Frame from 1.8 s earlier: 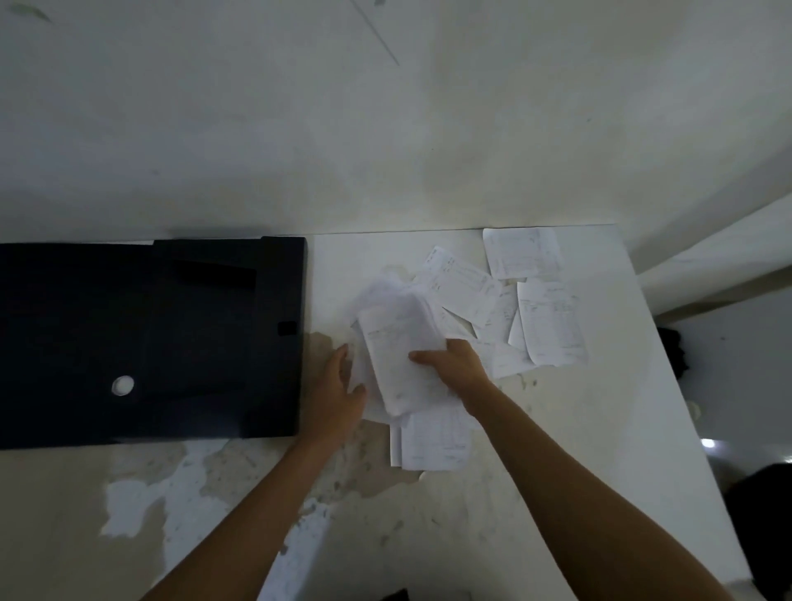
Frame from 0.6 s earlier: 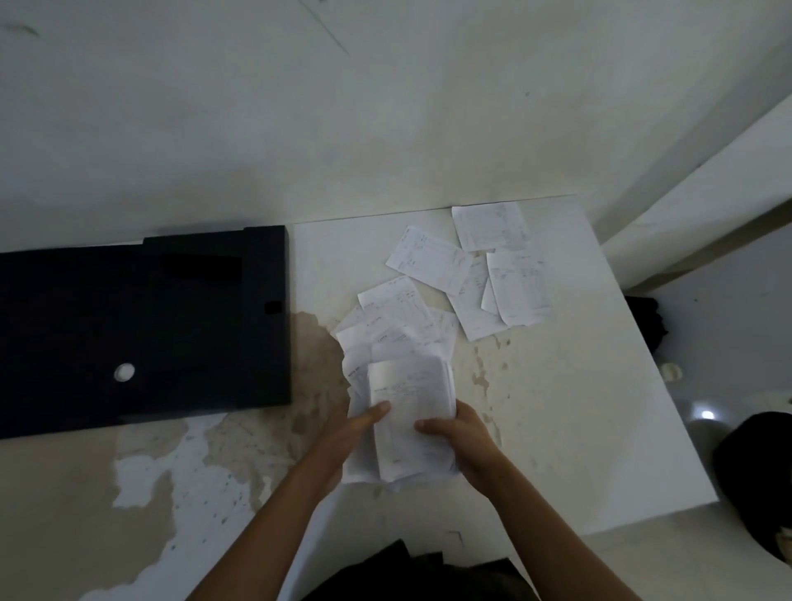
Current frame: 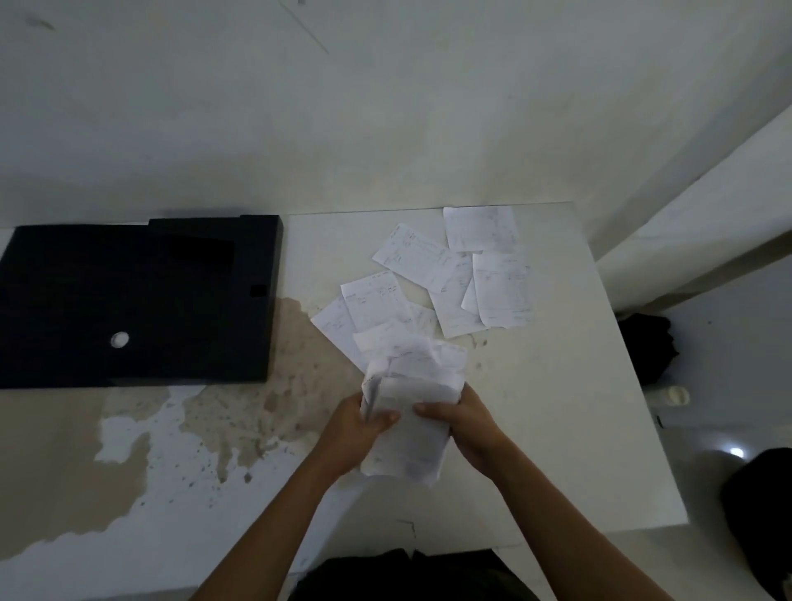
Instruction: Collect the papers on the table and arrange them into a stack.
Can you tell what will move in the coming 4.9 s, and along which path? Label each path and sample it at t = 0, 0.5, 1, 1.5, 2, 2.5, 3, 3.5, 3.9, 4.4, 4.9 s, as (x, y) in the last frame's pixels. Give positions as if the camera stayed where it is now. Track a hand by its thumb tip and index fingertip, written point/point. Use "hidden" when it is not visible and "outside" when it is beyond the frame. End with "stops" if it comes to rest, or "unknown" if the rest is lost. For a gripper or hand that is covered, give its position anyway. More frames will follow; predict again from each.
stack of white papers: (411, 415) (443, 400) (430, 372) (419, 369) (420, 390) (421, 378) (412, 378) (426, 393) (423, 389) (422, 394) (439, 373)
left hand: (397, 410)/(398, 401) (432, 388)/(421, 372) (426, 393)/(413, 377) (426, 387)/(415, 384) (408, 392)/(405, 386) (420, 386)/(410, 396) (406, 369)/(388, 372) (408, 405)/(404, 390) (407, 395)/(403, 394) (399, 391)/(395, 372) (383, 373)/(405, 362)
right hand: (413, 409)/(418, 369) (465, 346)/(449, 348) (456, 369)/(455, 337) (448, 384)/(447, 332) (418, 346)/(423, 332) (468, 328)/(439, 333) (422, 382)/(422, 339) (435, 355)/(435, 342) (458, 341)/(434, 352) (445, 342)/(443, 360) (448, 356)/(447, 349)

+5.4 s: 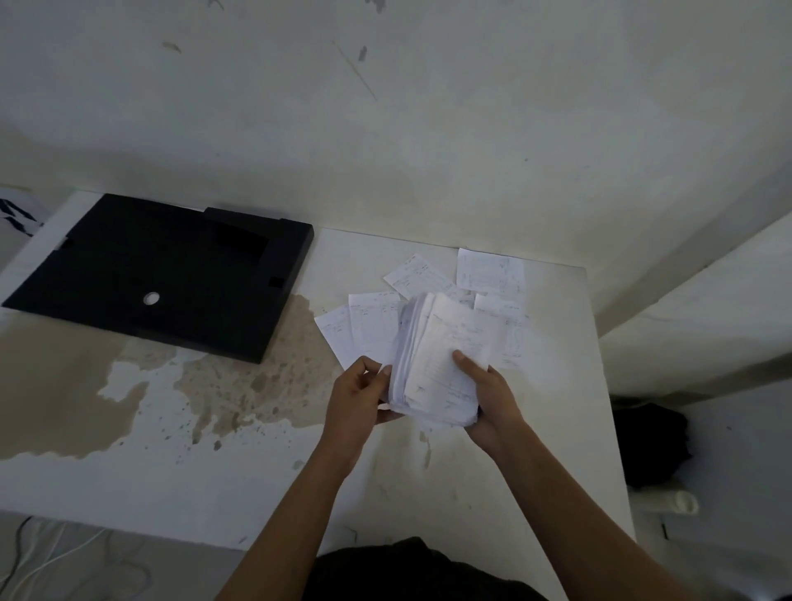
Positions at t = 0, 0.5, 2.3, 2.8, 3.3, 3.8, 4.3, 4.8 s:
stack of white papers: (442, 359) (446, 355) (400, 395) (397, 397) (394, 398) (348, 361) (358, 378) (377, 362)
left hand: (389, 368)/(388, 387) (387, 343)/(383, 361) unknown
right hand: (450, 357)/(448, 349) (445, 360)/(442, 337) (414, 407)/(420, 372) unknown

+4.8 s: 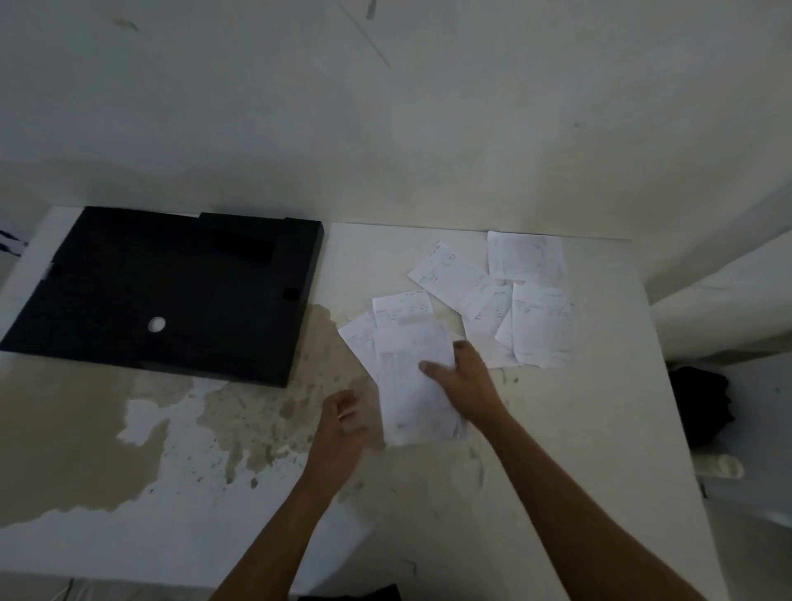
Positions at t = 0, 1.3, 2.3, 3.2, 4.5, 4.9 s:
stack of white papers: (417, 382) (521, 337) (493, 334) (573, 356) (543, 293) (562, 276)
white paper slip: (452, 280) (452, 280) (452, 280) (491, 305) hidden hidden
left hand: (366, 432)/(356, 398) (393, 384)/(395, 367) (477, 337)/(474, 320) (478, 353)/(504, 312) (443, 356)/(452, 329) (442, 358)/(453, 329)
right hand: (421, 362)/(423, 356) (528, 328)/(542, 335) (507, 334)/(530, 317) (573, 351)/(573, 339) (555, 285)/(558, 288) (580, 273)/(585, 269)

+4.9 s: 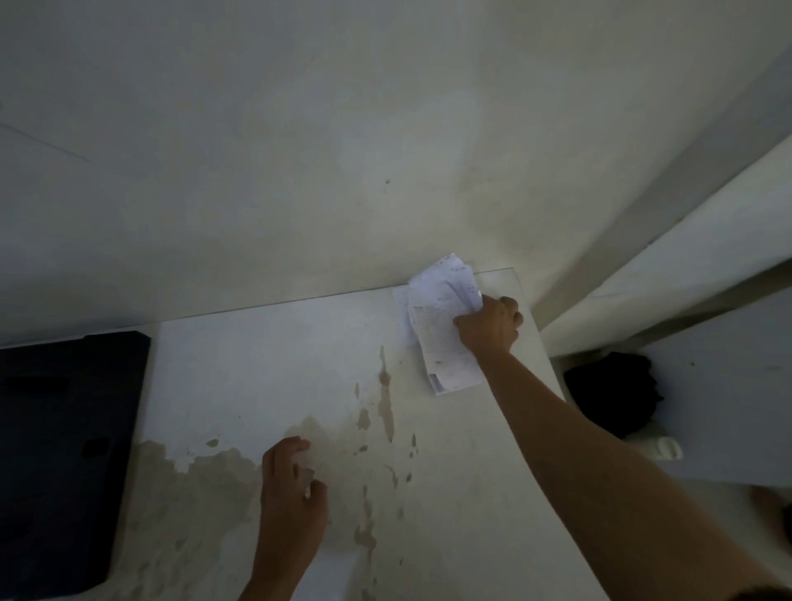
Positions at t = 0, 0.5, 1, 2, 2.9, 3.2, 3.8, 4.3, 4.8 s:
stack of white papers: (445, 328) (437, 345) (409, 433) outside outside (316, 580) outside outside (278, 583)
white paper slip: (403, 310) (382, 323) (322, 423) hidden hidden hidden hidden hidden hidden
left hand: (308, 483)/(313, 446) (316, 455)/(313, 426) (308, 395)/(320, 402) outside outside outside/(295, 600) outside/(285, 570) outside/(265, 546) (256, 600)/(250, 547)
right hand: (463, 323)/(468, 315) (443, 335)/(454, 326) (422, 423)/(409, 393) outside outside (349, 600)/(361, 541) (328, 580)/(307, 578) (302, 587)/(287, 577) (316, 566)/(336, 503)

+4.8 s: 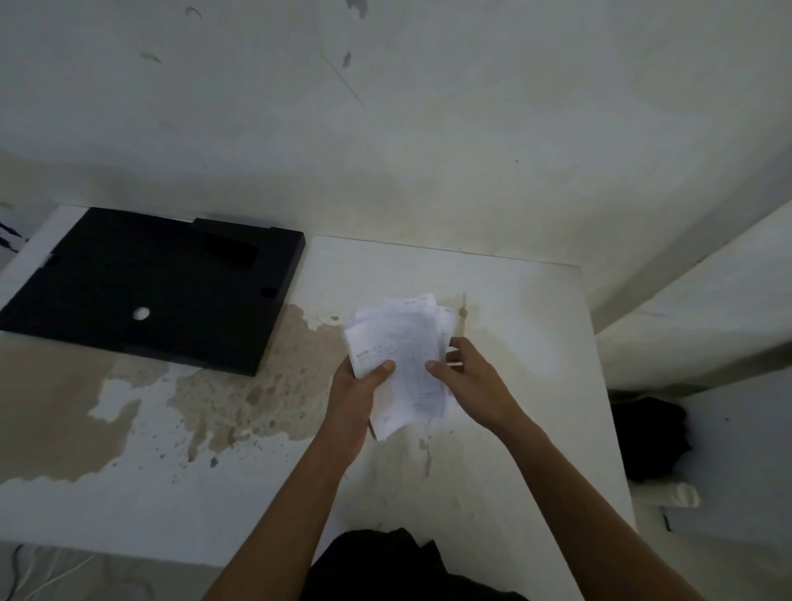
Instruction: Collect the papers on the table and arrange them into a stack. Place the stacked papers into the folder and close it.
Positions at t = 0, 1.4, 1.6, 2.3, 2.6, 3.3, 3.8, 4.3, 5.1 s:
stack of white papers: (401, 367) (401, 390) (398, 397) (403, 398) (412, 401) (416, 395) (255, 353) (190, 294) (205, 284)
left hand: (394, 362)/(388, 344) (400, 390)/(387, 378) (398, 394)/(385, 388) (399, 407)/(391, 398) (356, 417)/(362, 430) (388, 402)/(392, 398) (206, 373)/(222, 361) (62, 344)/(82, 335) (40, 334)/(50, 325)
right hand: (430, 358)/(440, 342) (422, 406)/(419, 366) (420, 356)/(428, 333) (406, 418)/(414, 399) (436, 402)/(434, 393) (431, 403)/(430, 392) (270, 379)/(259, 365) (192, 312)/(196, 304) (199, 309)/(210, 308)

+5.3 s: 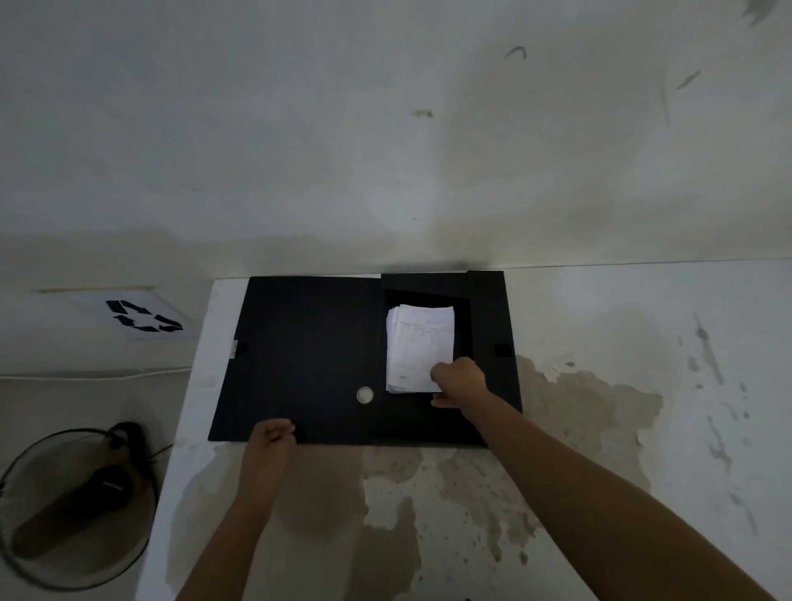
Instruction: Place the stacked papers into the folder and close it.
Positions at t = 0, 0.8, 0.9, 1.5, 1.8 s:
black box folder: (369, 359) (368, 358) (368, 359) (389, 360) (445, 356)
left hand: (289, 437)/(291, 423) (250, 427)/(203, 419) (246, 425)/(201, 422) (278, 373)/(306, 349) (438, 413)/(429, 369)
right hand: (436, 375)/(440, 374) (461, 423)/(491, 368) (468, 423)/(501, 371) (517, 378)/(509, 382) (551, 382)/(533, 390)

